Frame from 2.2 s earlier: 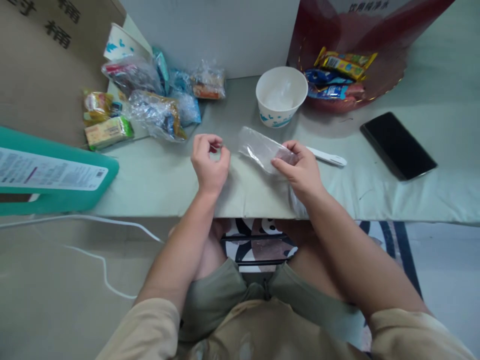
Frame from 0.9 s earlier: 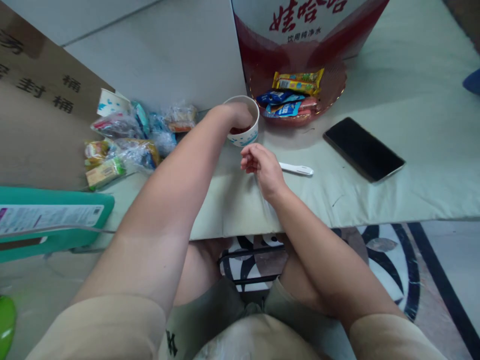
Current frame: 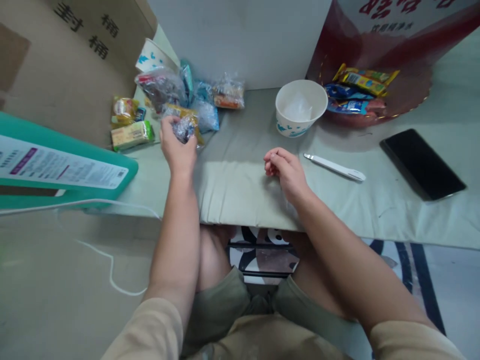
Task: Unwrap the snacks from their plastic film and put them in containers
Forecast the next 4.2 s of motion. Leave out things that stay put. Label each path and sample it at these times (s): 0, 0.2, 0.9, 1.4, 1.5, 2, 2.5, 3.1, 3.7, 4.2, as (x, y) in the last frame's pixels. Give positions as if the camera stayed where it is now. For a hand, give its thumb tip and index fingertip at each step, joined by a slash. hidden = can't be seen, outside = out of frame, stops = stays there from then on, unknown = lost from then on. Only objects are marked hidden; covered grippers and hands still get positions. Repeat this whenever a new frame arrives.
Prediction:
yellow and blue snack packets: (184, 125) (194, 129) (279, 150) (275, 152) (269, 150) (250, 136) (268, 147) (257, 153) (266, 169) (266, 172)
clear plastic film: (181, 126) (188, 128) (281, 153) (278, 153) (270, 153) (252, 138) (274, 147) (260, 153) (253, 166) (255, 170)
white utility knife: (335, 168) (335, 168) (335, 168) (335, 168) (335, 168) (328, 164) (286, 162) (308, 158) (328, 172) (328, 172)
left hand: (201, 133)/(188, 117) (192, 126)/(184, 112) (274, 169)/(271, 133) (279, 174)/(268, 145) (271, 166)/(265, 144) (249, 147)/(238, 123) (270, 168)/(265, 139) (258, 155)/(239, 130) (236, 151)/(230, 154) (235, 155)/(240, 151)
right hand: (266, 155)/(265, 162) (263, 156)/(263, 159) (280, 153)/(284, 140) (286, 152)/(287, 144) (277, 159)/(283, 148) (320, 168)/(320, 161) (281, 155)/(276, 180) (306, 163)/(303, 160) (280, 175)/(279, 167) (288, 170)/(280, 168)

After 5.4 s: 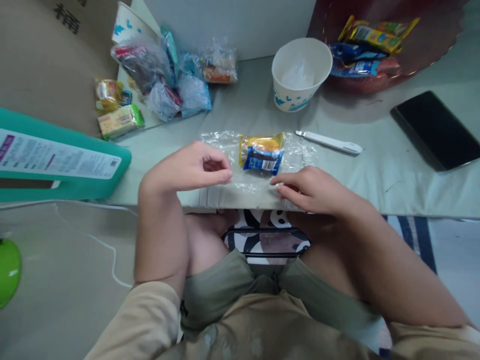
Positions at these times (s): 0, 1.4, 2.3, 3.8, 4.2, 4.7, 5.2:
yellow and blue snack packets: (262, 153) (255, 174) (385, 29) stops
clear plastic film: (259, 162) (251, 154) (257, 168) (245, 160) (245, 143) (253, 137) (261, 141)
left hand: (231, 178)/(224, 184) (215, 119)/(216, 130) (231, 128)/(226, 131) (209, 140)/(203, 136) (205, 125)/(201, 127) (191, 130)/(189, 137) (213, 143)/(207, 131)
right hand: (279, 188)/(272, 190) (263, 179)/(251, 164) (289, 140)/(294, 106) (293, 135)/(291, 125) (288, 146)/(287, 143) (313, 133)/(321, 145) (313, 134)/(333, 148)

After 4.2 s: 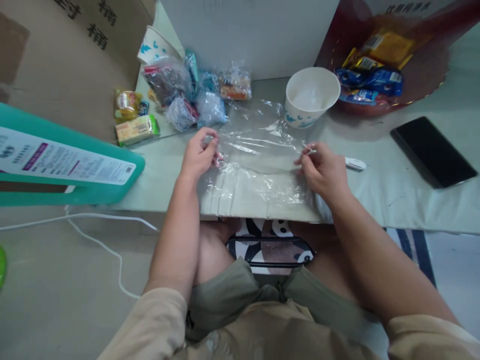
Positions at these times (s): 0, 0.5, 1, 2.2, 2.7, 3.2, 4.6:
clear plastic film: (259, 155) (269, 150) (275, 154) (248, 195) (269, 144) (276, 154) (276, 160)
left hand: (221, 137)/(217, 139) (210, 142)/(208, 148) (230, 154)/(224, 143) (238, 172)/(239, 149) (240, 136)/(266, 147) (265, 160)/(265, 150) (263, 161)/(262, 152)
right hand: (299, 159)/(298, 157) (325, 150)/(331, 161) (324, 150)/(342, 164) (280, 184)/(278, 163) (274, 163)/(282, 163) (287, 156)/(285, 148) (289, 161)/(296, 158)

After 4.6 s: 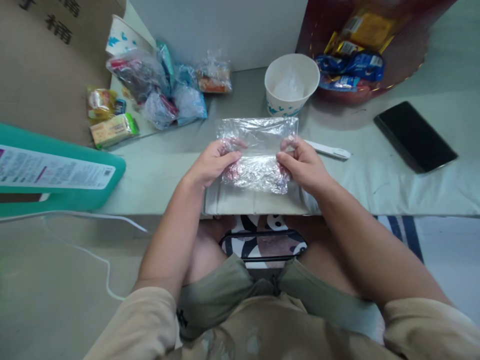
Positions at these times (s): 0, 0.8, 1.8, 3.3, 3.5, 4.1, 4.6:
clear plastic film: (257, 155) (267, 148) (307, 45) (284, 79) stops
white utility knife: (325, 150) (325, 150) (325, 150) (325, 150) (325, 150) (325, 150) (314, 146)
yellow and orange snack packets: (214, 78) (214, 78) hidden (208, 42) (285, 143) (258, 156) (243, 144)
clear plastic film: (214, 73) (214, 73) hidden (210, 44) (287, 138) (258, 154) (243, 143)
left hand: (244, 157)/(243, 147) (261, 148)/(253, 136) (289, 58)/(281, 49) (198, 76)/(209, 50) (275, 163)/(271, 132) (263, 168)/(255, 133) (245, 152)/(246, 140)
right hand: (269, 155)/(278, 152) (274, 149)/(283, 149) (306, 126)/(307, 129) (284, 130)/(284, 136) (297, 126)/(277, 134) (261, 157)/(251, 153) (305, 147)/(307, 131)

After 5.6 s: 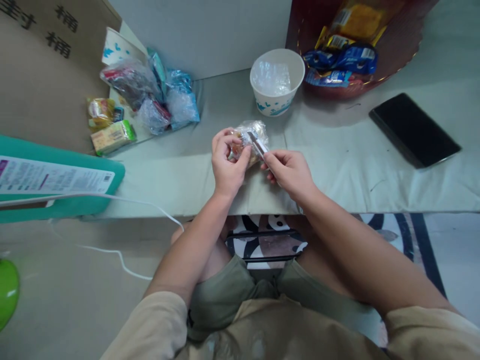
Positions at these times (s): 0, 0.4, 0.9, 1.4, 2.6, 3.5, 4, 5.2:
white utility knife: (266, 158) (267, 161) (321, 143) stops
yellow and orange snack packets: (248, 142) (224, 137) (236, 152) (242, 160) (241, 158) (244, 161) (346, 65) (386, 39)
clear plastic film: (250, 140) (225, 137) (240, 151) (253, 156) (250, 174) (243, 178) (263, 171) (253, 173)
left hand: (249, 147)/(240, 144) (217, 140)/(203, 129) (230, 155)/(221, 136) (217, 162)/(226, 151) (221, 161)/(225, 159) (202, 147)/(201, 151) (213, 143)/(212, 147) (219, 157)/(202, 150)
right hand: (260, 150)/(261, 164) (261, 162)/(264, 175) (297, 141)/(298, 123) (276, 141)/(276, 142) (255, 177)/(237, 152) (253, 165)/(239, 154) (356, 83)/(367, 41) (296, 136)/(296, 134)

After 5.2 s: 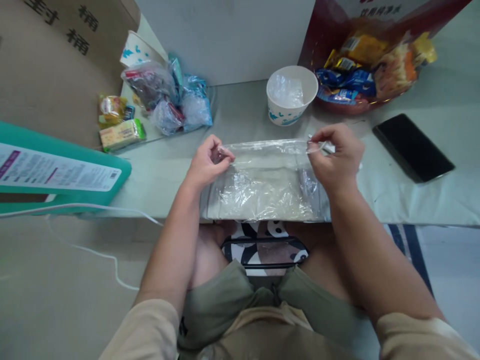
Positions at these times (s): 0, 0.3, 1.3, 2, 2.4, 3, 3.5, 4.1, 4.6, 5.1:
clear plastic film: (266, 178) (266, 162) (268, 164) (261, 173) (246, 174) (253, 180) (263, 156) (272, 180) (265, 163) (267, 164)
left hand: (233, 160)/(218, 153) (215, 129)/(205, 135) (209, 153)/(212, 158) (216, 166)/(223, 137) (215, 161)/(221, 133) (212, 144)/(216, 127) (264, 170)/(265, 165) (258, 167)/(252, 167) (256, 167)/(257, 162) (249, 162)/(240, 157)
right hand: (309, 145)/(310, 143) (315, 152)/(326, 138) (322, 156)/(331, 165) (319, 164)/(304, 158) (268, 193)/(271, 197) (256, 192)/(265, 191) (273, 169)/(268, 164) (289, 155)/(289, 136) (278, 161)/(276, 159) (284, 158)/(288, 158)

